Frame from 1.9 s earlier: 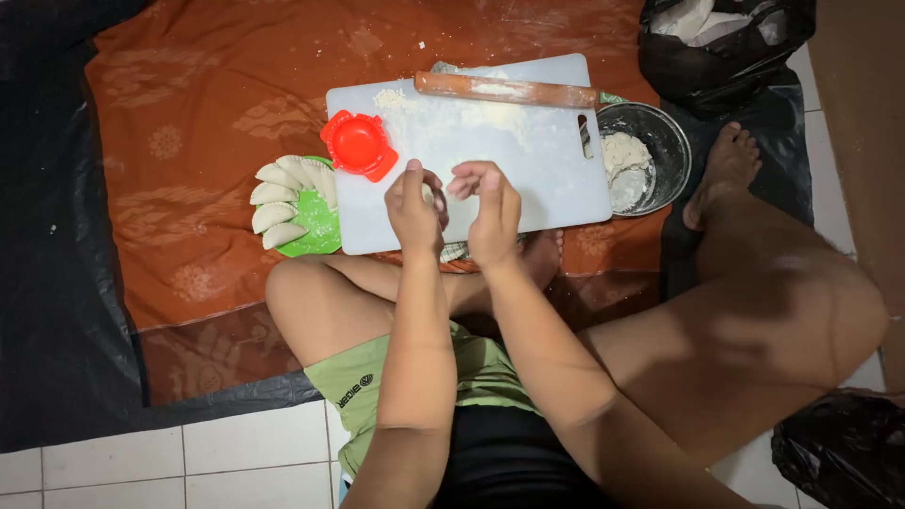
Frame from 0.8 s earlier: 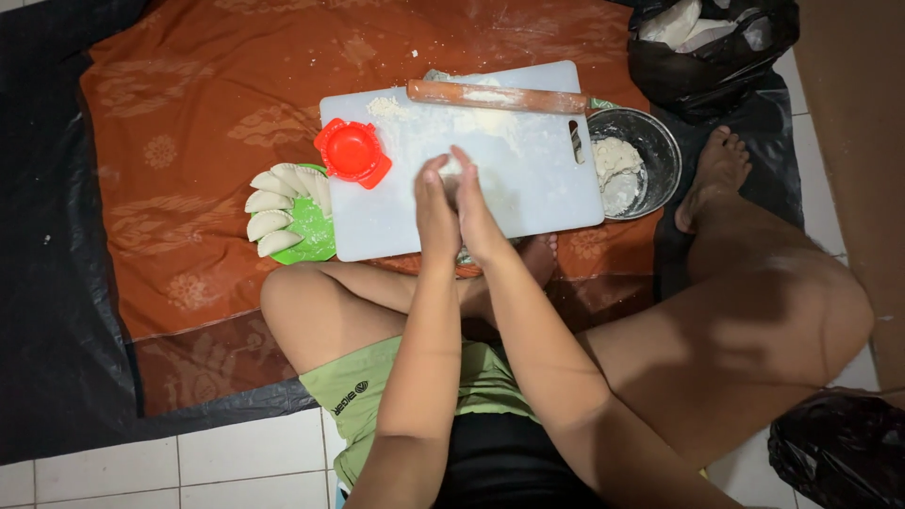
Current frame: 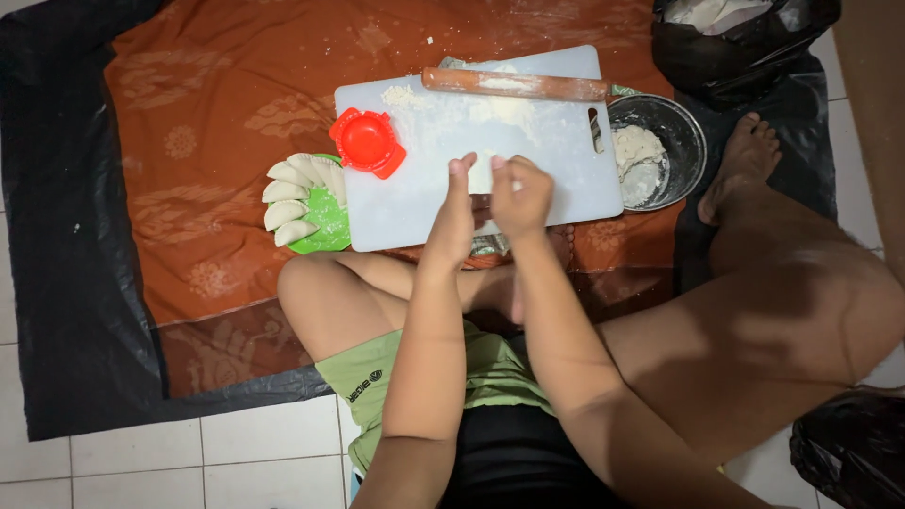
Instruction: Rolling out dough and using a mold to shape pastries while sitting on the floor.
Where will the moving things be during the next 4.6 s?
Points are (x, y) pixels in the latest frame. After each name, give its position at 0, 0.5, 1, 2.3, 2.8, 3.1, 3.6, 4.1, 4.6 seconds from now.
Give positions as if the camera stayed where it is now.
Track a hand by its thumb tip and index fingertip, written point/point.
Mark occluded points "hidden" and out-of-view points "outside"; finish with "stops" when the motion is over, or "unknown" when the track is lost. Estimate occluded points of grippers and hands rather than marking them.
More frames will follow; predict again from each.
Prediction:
small white dough ball: (482, 174) hidden hidden hidden (495, 182) (424, 183) (508, 194) (446, 175) (472, 193)
left hand: (455, 153)/(480, 152) (445, 146)/(453, 147) (458, 142)/(466, 153) (461, 144)/(453, 144) (479, 159)/(476, 154) (437, 159)/(443, 178) (506, 167)/(475, 162) (466, 161)/(449, 152) (452, 152)/(482, 186)
right hand: (498, 158)/(499, 198) (521, 151)/(481, 127) (506, 179)/(470, 180) (503, 163)/(473, 155) (540, 141)/(505, 153) (522, 144)/(477, 148) (532, 156)/(499, 174) (525, 142)/(479, 137) (511, 156)/(481, 172)

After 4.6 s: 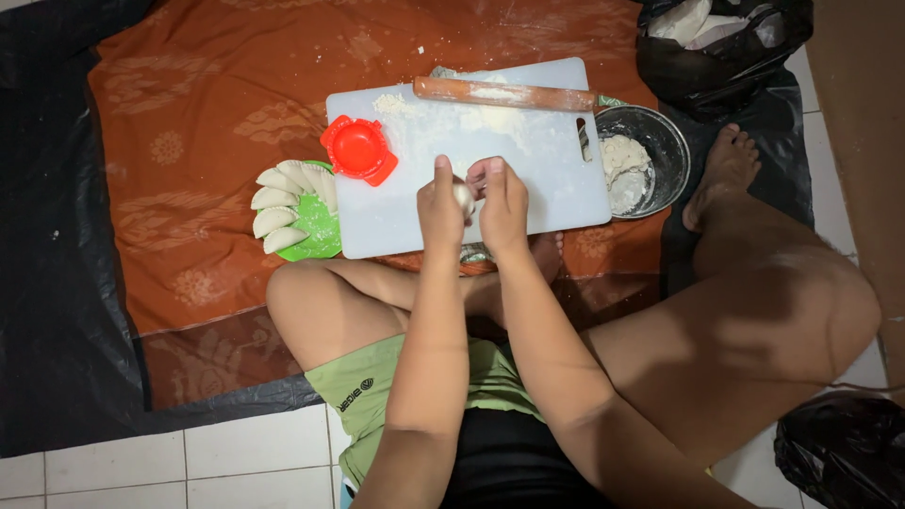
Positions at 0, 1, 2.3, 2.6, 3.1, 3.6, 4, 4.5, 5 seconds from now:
small white dough ball: (461, 198) (452, 191) (446, 192) (459, 189) (480, 183) (425, 202) (506, 184) (467, 164) (432, 191)
left hand: (441, 158)/(470, 191) (443, 155)/(461, 186) (429, 159)/(452, 178) (432, 152)/(432, 163) (470, 160)/(472, 157) (406, 161)/(435, 196) (464, 163)/(482, 156) (470, 169)/(469, 152) (404, 163)/(437, 177)
right hand: (499, 162)/(470, 178) (521, 144)/(500, 148) (489, 152)/(473, 146) (465, 184)/(447, 189) (509, 144)/(500, 139) (477, 161)/(454, 159) (534, 150)/(499, 164) (502, 150)/(476, 144) (503, 149)/(473, 150)

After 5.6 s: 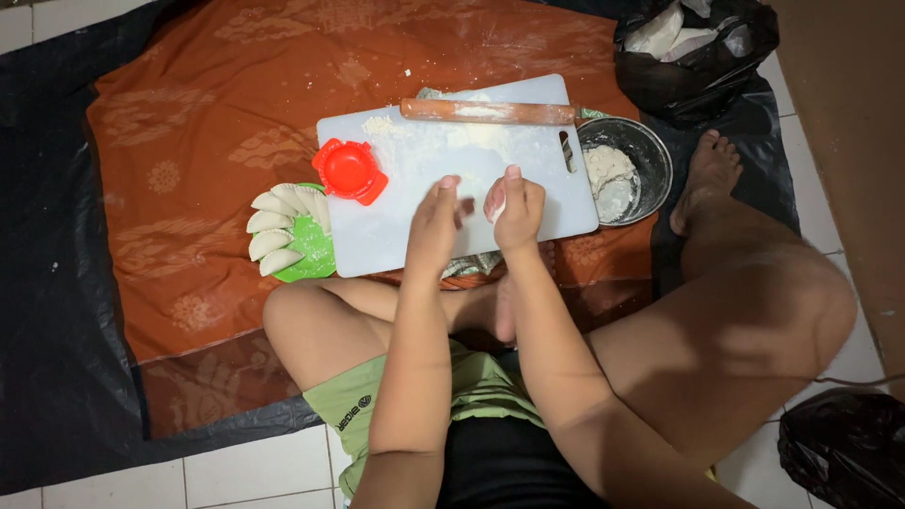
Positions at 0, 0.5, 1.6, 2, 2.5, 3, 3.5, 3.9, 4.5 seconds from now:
small white dough ball: (496, 208) (420, 197) (473, 201) (434, 212) (446, 203) (459, 194) (421, 218) (438, 205) (465, 185)
left hand: (447, 177)/(460, 179) (427, 175)/(431, 174) (461, 180)/(459, 173) (405, 186)/(430, 195) (409, 176)/(440, 180) (445, 193)/(449, 175) (387, 185)/(419, 196) (439, 185)/(450, 179) (464, 188)/(464, 169)
right hand: (519, 166)/(495, 212) (508, 155)/(467, 158) (505, 167)/(473, 180) (489, 171)/(462, 164) (487, 187)/(470, 216) (481, 173)/(461, 174) (459, 191)/(429, 182) (479, 182)/(467, 196) (493, 168)/(480, 169)

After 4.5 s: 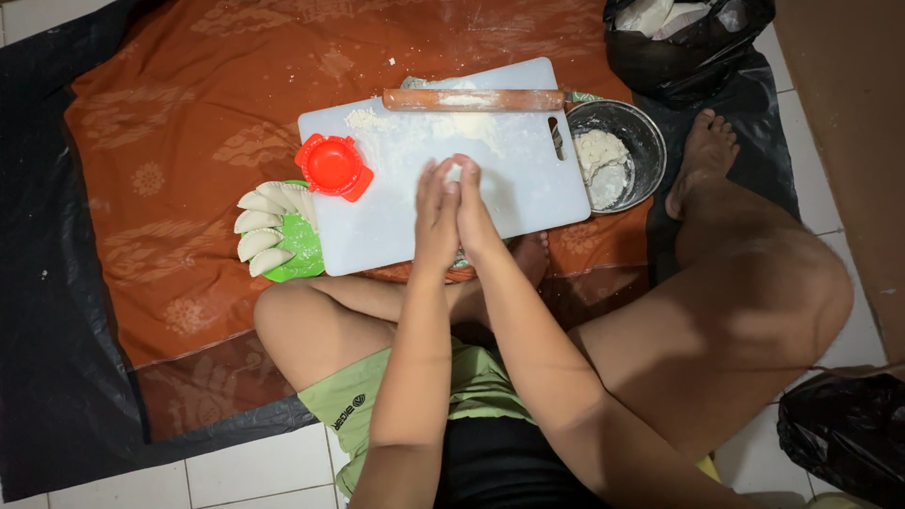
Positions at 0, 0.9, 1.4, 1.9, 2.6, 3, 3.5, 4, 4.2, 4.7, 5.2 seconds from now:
small white dough ball: (452, 174) (491, 200) (387, 216) (438, 202) (399, 217) (433, 193) (467, 192) (412, 211) (419, 194) (482, 179) (403, 214)
left hand: (451, 178)/(451, 158) (432, 178)/(445, 181) (395, 193)/(398, 203) (417, 175)/(427, 174) (401, 189)/(417, 205) (411, 172)/(425, 175) (459, 183)/(455, 174) (384, 179)/(416, 198) (397, 172)/(402, 178) (434, 178)/(441, 171) (373, 186)/(413, 207)
right hand: (480, 155)/(468, 156) (511, 157)/(495, 189) (459, 167)/(427, 172) (466, 183)/(439, 199) (454, 175)/(437, 175) (453, 187)/(428, 185) (504, 160)/(467, 177) (453, 178)/(428, 159) (443, 197)/(412, 201) (464, 165)/(472, 173) (452, 169)/(432, 173)

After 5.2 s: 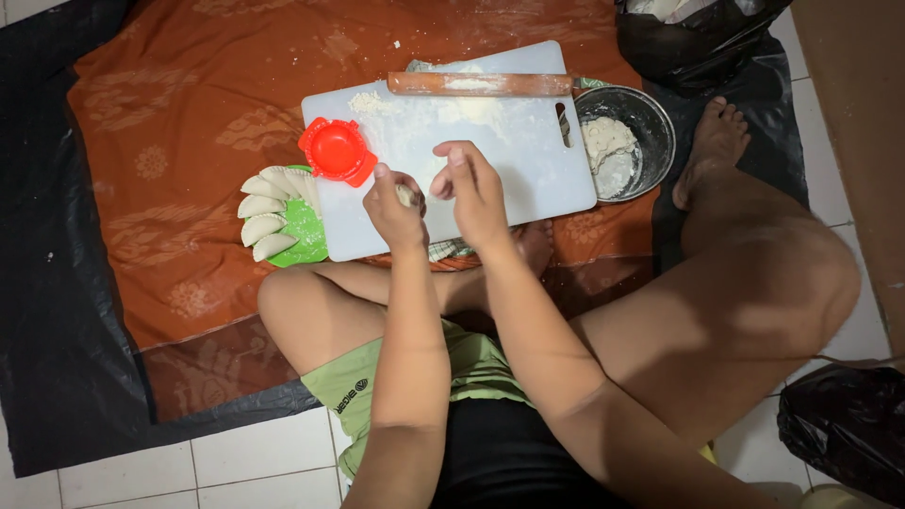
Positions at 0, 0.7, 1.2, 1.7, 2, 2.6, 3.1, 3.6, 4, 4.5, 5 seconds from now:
small white dough ball: (406, 197) (486, 182) (410, 199) (441, 181) (460, 170) (435, 183) (470, 173) (423, 189) (443, 179) (422, 169) (406, 192)
left hand: (375, 167)/(415, 190) (439, 158)/(450, 159) (368, 175)/(420, 185) (396, 160)/(451, 162) (432, 168)/(462, 157) (398, 153)/(423, 150) (449, 166)/(461, 151) (384, 153)/(428, 167) (404, 157)/(446, 156) (428, 170)/(417, 156) (378, 163)/(410, 170)
right hand: (457, 150)/(436, 154) (510, 140)/(482, 185) (479, 158)/(439, 157) (511, 142)/(493, 192) (486, 140)/(465, 139) (446, 176)/(441, 185) (499, 142)/(471, 146) (454, 155)/(434, 151) (455, 161)/(461, 198) (457, 142)/(437, 146) (420, 180)/(390, 170)

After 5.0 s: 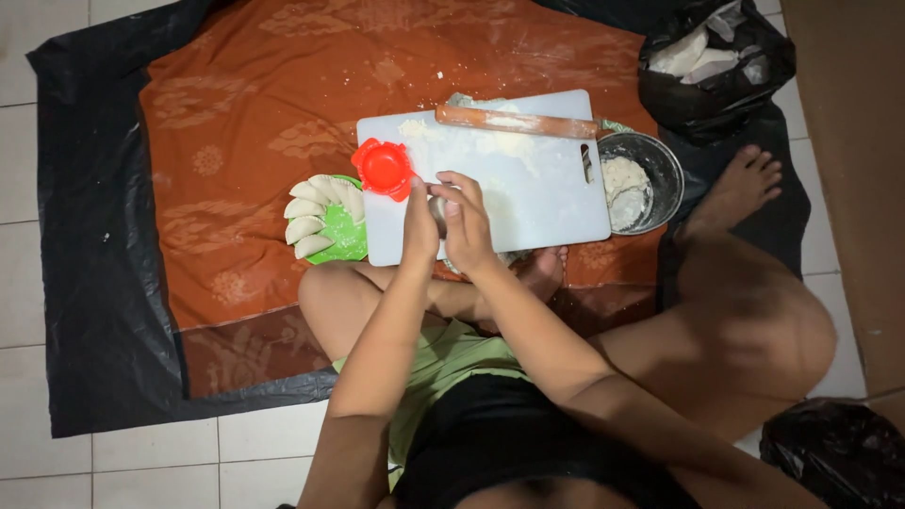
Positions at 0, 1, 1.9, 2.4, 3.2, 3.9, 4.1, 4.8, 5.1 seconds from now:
small white dough ball: (438, 209) (460, 195) hidden hidden (500, 199) (504, 177) (484, 188) (528, 198) (455, 177)
left hand: (415, 180)/(442, 188) (446, 165)/(466, 189) (448, 173)/(451, 171) (458, 172)/(448, 183) (446, 190)/(458, 187) (419, 195)/(441, 198) (409, 197)/(432, 201) (483, 193)/(490, 182) (466, 153)/(480, 167)
right hand: (456, 202)/(428, 189) (523, 173)/(497, 164) (514, 174)/(476, 166) (484, 205)/(457, 201) (498, 197)/(501, 195) (494, 184)/(500, 163) (481, 198)/(477, 179) (567, 152)/(537, 168) (553, 152)/(506, 145)

